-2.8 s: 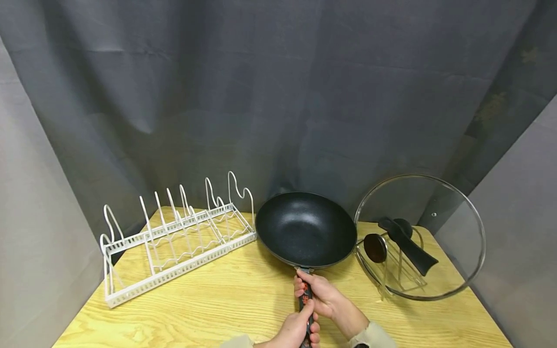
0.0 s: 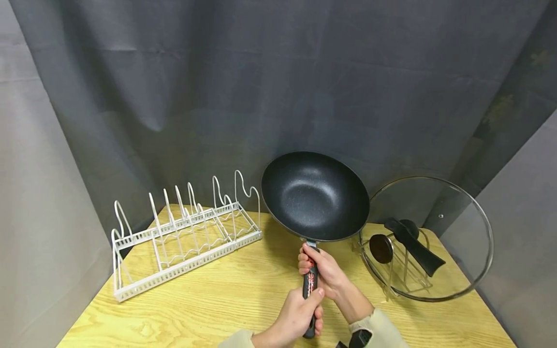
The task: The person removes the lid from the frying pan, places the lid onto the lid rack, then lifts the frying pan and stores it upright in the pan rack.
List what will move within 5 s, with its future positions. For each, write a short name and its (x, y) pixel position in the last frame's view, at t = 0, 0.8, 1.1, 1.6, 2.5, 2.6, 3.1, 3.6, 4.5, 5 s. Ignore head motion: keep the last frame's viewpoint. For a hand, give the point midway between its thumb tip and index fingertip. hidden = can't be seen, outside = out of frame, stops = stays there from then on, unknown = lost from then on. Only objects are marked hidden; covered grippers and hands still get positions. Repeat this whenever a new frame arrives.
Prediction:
black frying pan: (315, 200) (316, 187) (319, 183) (316, 179) (308, 170) (307, 169) (306, 160) (290, 160) (260, 160) (251, 164)
left hand: (330, 298) (327, 288) (323, 287) (325, 286) (323, 288) (322, 288) (318, 285) (315, 286) (302, 280) (299, 277)
right hand: (311, 245) (310, 239) (309, 239) (304, 239) (297, 241) (297, 241) (292, 238) (288, 240) (270, 240) (264, 241)

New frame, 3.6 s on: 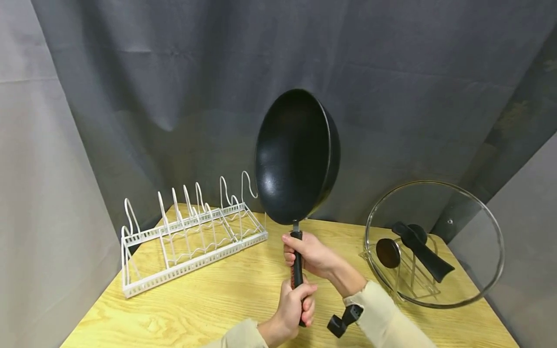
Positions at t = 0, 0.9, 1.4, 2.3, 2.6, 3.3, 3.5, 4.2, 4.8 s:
black frying pan: (298, 161) (268, 160) (259, 164) (246, 175) (246, 179) (243, 187) stops
left hand: (320, 288) (308, 281) (304, 278) (298, 276) (297, 277) (293, 280) (292, 279) (289, 272) (288, 269)
right hand: (294, 241) (277, 241) (270, 241) (264, 247) (263, 248) (260, 250) stops

